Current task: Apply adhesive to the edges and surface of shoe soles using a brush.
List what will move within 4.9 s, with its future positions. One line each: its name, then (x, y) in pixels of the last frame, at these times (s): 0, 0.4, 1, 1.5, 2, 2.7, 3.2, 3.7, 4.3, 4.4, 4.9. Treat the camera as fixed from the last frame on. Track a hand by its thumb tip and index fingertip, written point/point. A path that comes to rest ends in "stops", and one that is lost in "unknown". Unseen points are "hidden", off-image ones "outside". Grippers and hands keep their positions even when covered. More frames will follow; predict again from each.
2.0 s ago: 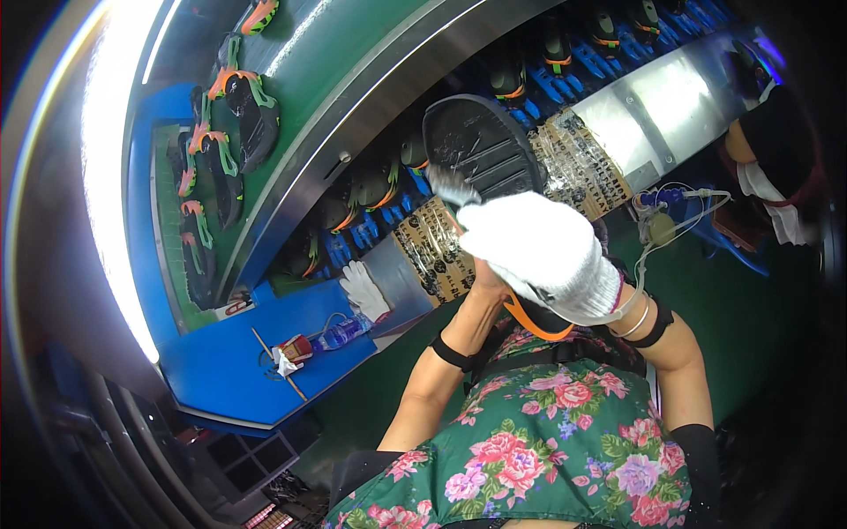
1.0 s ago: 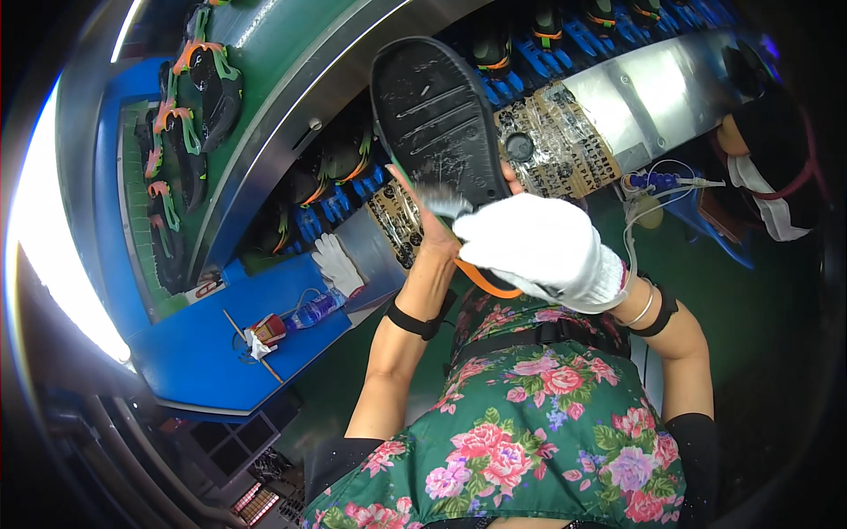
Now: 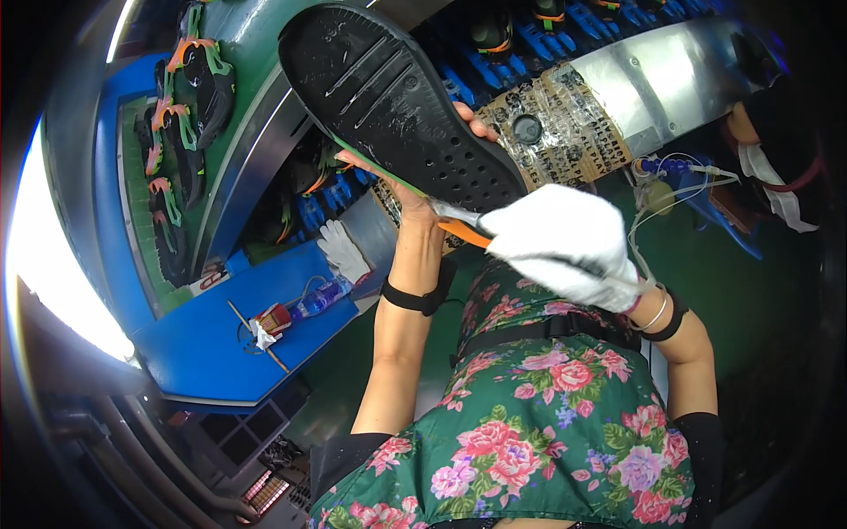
adhesive brush: (461, 214) (477, 208) (477, 220) (470, 211) (493, 224) (491, 250) (500, 244) (527, 177) (458, 102) (451, 75) (469, 65)
black sole with orange-green trim: (404, 122) (395, 116) (407, 105) (428, 101) (423, 101) (488, 129) (506, 141) (524, 167) (493, 148) (498, 154) (514, 164)
left hand: (330, 169)/(449, 111) (317, 175)/(447, 103) (320, 157)/(460, 97) (330, 143)/(463, 76) (332, 147)/(477, 93) (384, 109)/(510, 89) (430, 105)/(523, 112) (505, 183)/(534, 173) (441, 176)/(504, 146) (438, 177)/(518, 138) (461, 185)/(520, 153)
right hand: (515, 257)/(499, 244) (524, 251)/(512, 237) (518, 271)/(498, 263) (524, 264)/(511, 253) (544, 248)/(541, 235) (542, 280)/(525, 273) (544, 239)/(542, 230) (571, 197)/(565, 194) (533, 177)/(497, 147) (530, 161)/(485, 126) (538, 166)/(492, 127)

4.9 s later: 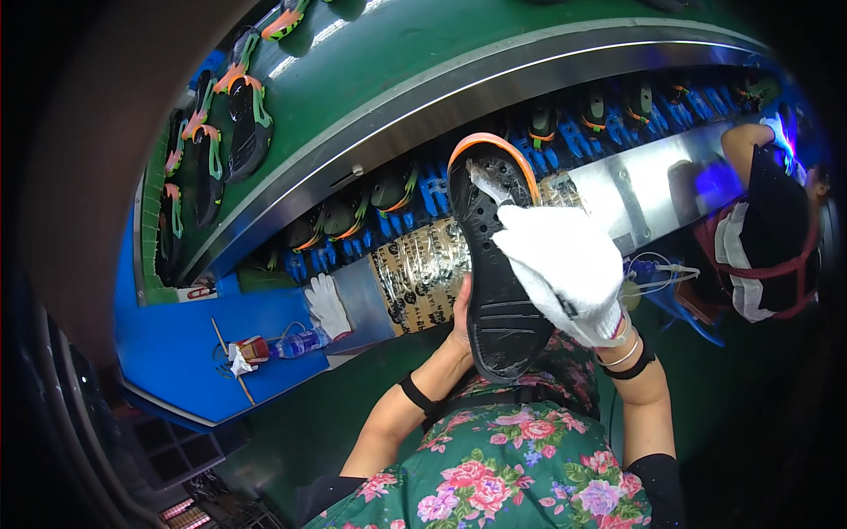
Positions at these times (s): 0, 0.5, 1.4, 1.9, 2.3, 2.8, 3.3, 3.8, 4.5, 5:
adhesive brush: (492, 188) (469, 232) (473, 241) (459, 302) (478, 283) (477, 300) (475, 326) (468, 333) (568, 245) (531, 268)
black sole with orange-green trim: (500, 258) (483, 243) (449, 206) (447, 204) (459, 203) (488, 215) (525, 218) (496, 210) (388, 206) hidden
black sole with orange-green trim: outside outside outside outside outside outside outside outside outside (491, 54)
left hand: (454, 269)/(506, 249) (439, 255)/(495, 238) (412, 218)/(490, 188) (390, 220)/(474, 173) (399, 218)/(488, 186) (429, 205)/(506, 201) (449, 207)/(486, 208) (439, 200)/(496, 197) (316, 269)/(434, 188) (258, 144)/(284, 111)
right hand: (524, 268)/(500, 239) (506, 290)/(488, 276) (502, 298)/(488, 285) (502, 320)/(495, 311) (509, 318)/(507, 315) (515, 345)/(496, 335) (515, 363)/(496, 357) (508, 341)/(503, 331) (601, 276)/(608, 263) (557, 275)/(555, 259)

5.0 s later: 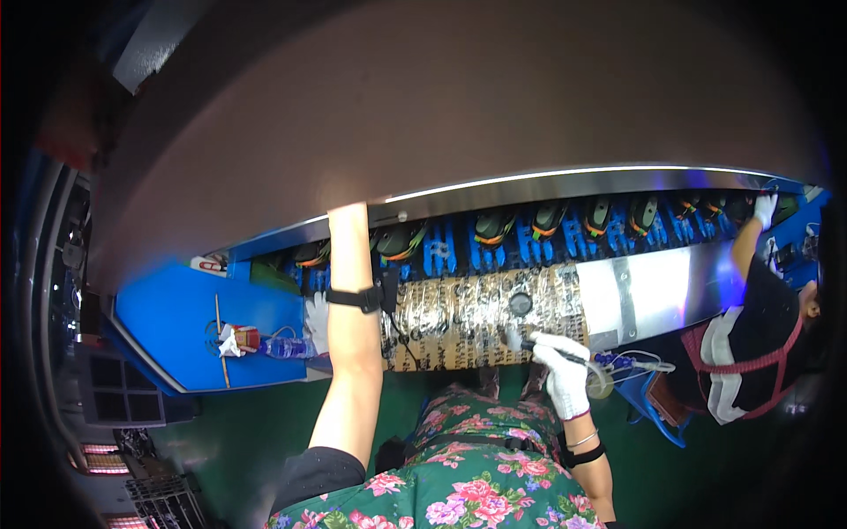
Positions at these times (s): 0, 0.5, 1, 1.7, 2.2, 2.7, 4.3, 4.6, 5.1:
adhesive brush: (521, 341) (541, 343) (585, 320) (497, 317) (518, 267) (500, 287) (475, 331) (472, 339) (468, 352)
black sole with orange-green trim: (532, 166) (478, 231) (433, 284) (483, 363) (496, 343) (500, 342) (470, 307) (460, 291) (468, 284)
left hand: (322, 155)/(354, 135) (578, 135)/(570, 112) (340, 206)/(355, 197) (439, 333)/(510, 353) (446, 324)/(509, 314) (451, 320)/(511, 314) (409, 287)/(495, 311) (389, 281)/(484, 288) (396, 280)/(484, 288)
right hand: (541, 353)/(544, 338) (559, 354)/(561, 342) (604, 343)/(609, 328) (527, 341)/(528, 321) (522, 327)/(514, 305) (505, 359)/(499, 330) (495, 378)/(489, 363) (493, 386)/(487, 374) (493, 385)/(492, 377)

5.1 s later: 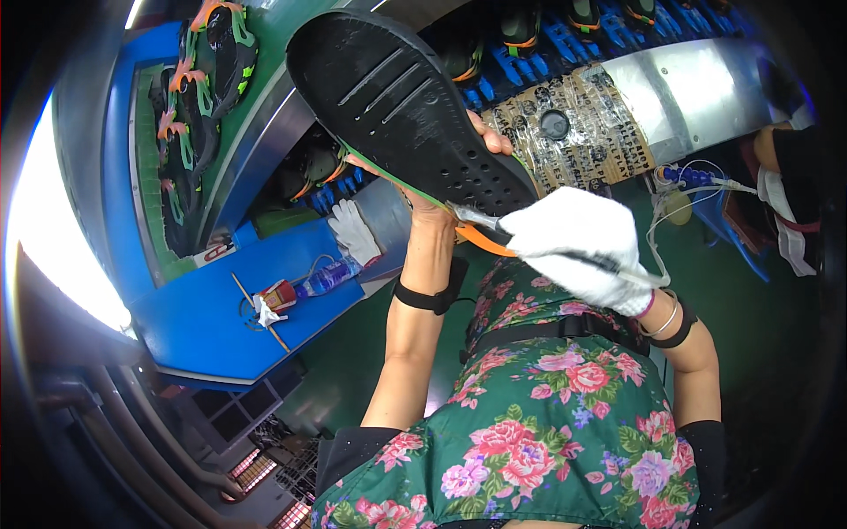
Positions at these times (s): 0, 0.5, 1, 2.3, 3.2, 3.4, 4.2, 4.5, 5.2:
adhesive brush: (478, 218) (491, 225) (485, 235) (513, 243) (552, 176) (578, 145) (531, 140) (420, 146) (438, 142)
black sole with orange-green trim: (408, 130) (408, 123) (424, 116) (498, 136) (538, 167) (552, 153) (519, 152) (494, 165) (511, 159)
left hand: (348, 169)/(466, 123) (402, 145)/(471, 122) (339, 162)/(473, 110) (384, 110)/(529, 83) (492, 131)/(549, 150) (528, 146)/(560, 142) (483, 175)/(533, 155) (449, 189)/(515, 165) (463, 189)/(525, 157)
right hand: (531, 253)/(525, 243) (541, 255)/(534, 246) (530, 288)/(510, 280) (558, 293)/(542, 283) (592, 190)/(588, 180) (595, 156)/(581, 131) (563, 168)/(550, 152) (505, 201)/(468, 192) (522, 225)/(478, 195)

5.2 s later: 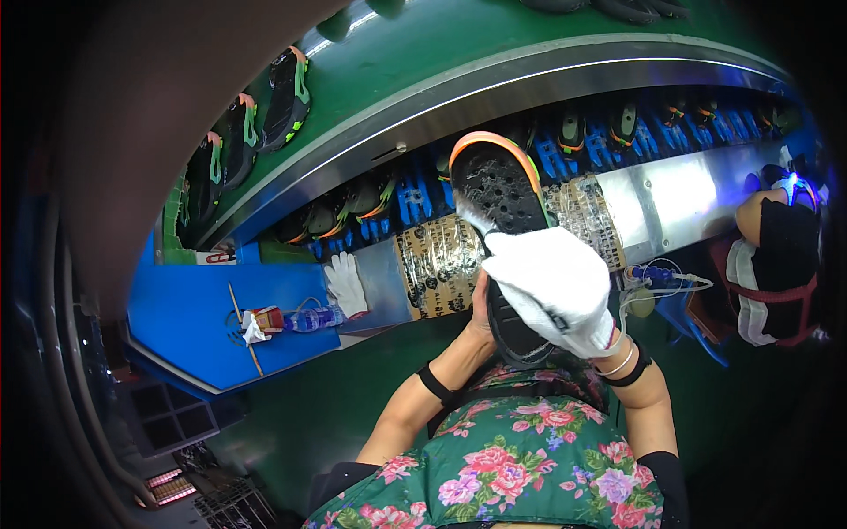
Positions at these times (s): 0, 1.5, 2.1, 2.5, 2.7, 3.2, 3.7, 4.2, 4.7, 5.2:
adhesive brush: (478, 220) (506, 260) (512, 271) (508, 294) (508, 304) (527, 287) (535, 271) (527, 300) (561, 266) (565, 270)
black sole with orange-green trim: (510, 245) (475, 200) (486, 197) (514, 196) (524, 205) (562, 224) (541, 213) (493, 205) (374, 66) (376, 47)
left hand: (467, 262)/(521, 244) (433, 214)/(529, 188) (431, 213)/(518, 179) (443, 200)/(540, 188) (457, 198)/(546, 199) (505, 198)/(542, 206) (501, 205)/(544, 210) (428, 234)/(519, 208) (324, 93)/(398, 59) (533, 18)/outside
right hand: (521, 288)/(499, 260) (530, 316)/(518, 303) (540, 323)/(535, 313) (536, 336)/(526, 324) (550, 336)/(540, 324) (554, 339)/(540, 331) (566, 299)/(564, 290) (582, 311)/(577, 299) (582, 279)/(579, 263) (590, 284)/(588, 267)

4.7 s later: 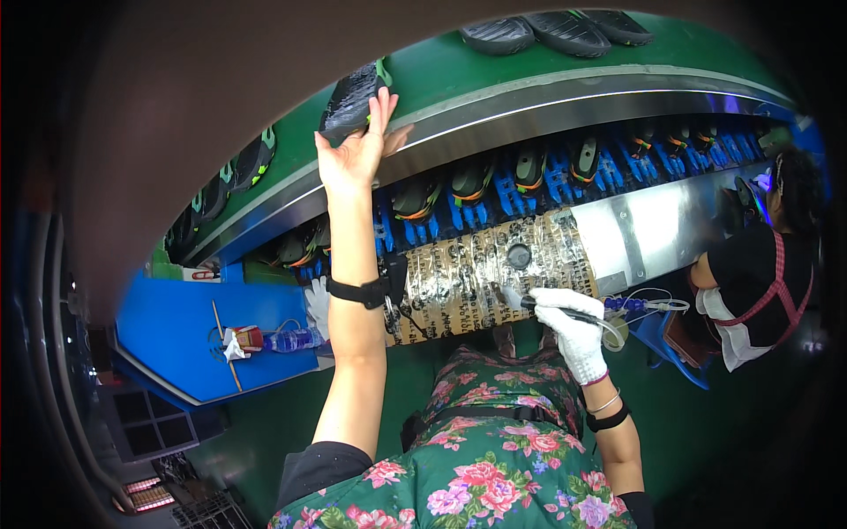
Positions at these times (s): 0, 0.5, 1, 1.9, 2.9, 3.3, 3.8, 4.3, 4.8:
adhesive brush: (520, 300) (526, 303) (563, 281) (513, 258) (505, 240) (516, 239) (506, 247) (507, 270) (505, 283)
black sole with orange-green trim: (498, 36) (498, 36) (433, 153) (506, 305) (508, 273) (512, 262) (506, 248) (504, 237) (504, 216)
left hand: (305, 128)/(375, 96) (503, 56)/(478, 31) (311, 169)/(300, 150) (445, 278)/(519, 289) (444, 266)/(492, 246) (452, 256)/(509, 243) (449, 239)/(519, 239) (434, 227)/(523, 250) (416, 212)/(520, 218)
right hand: (541, 313)/(538, 297) (551, 316)/(550, 300) (589, 299)/(591, 285) (541, 288)/(540, 268) (532, 297)/(530, 271) (544, 295)/(541, 275) (523, 305)/(512, 286) (529, 319)/(523, 301) (523, 332)/(519, 316)

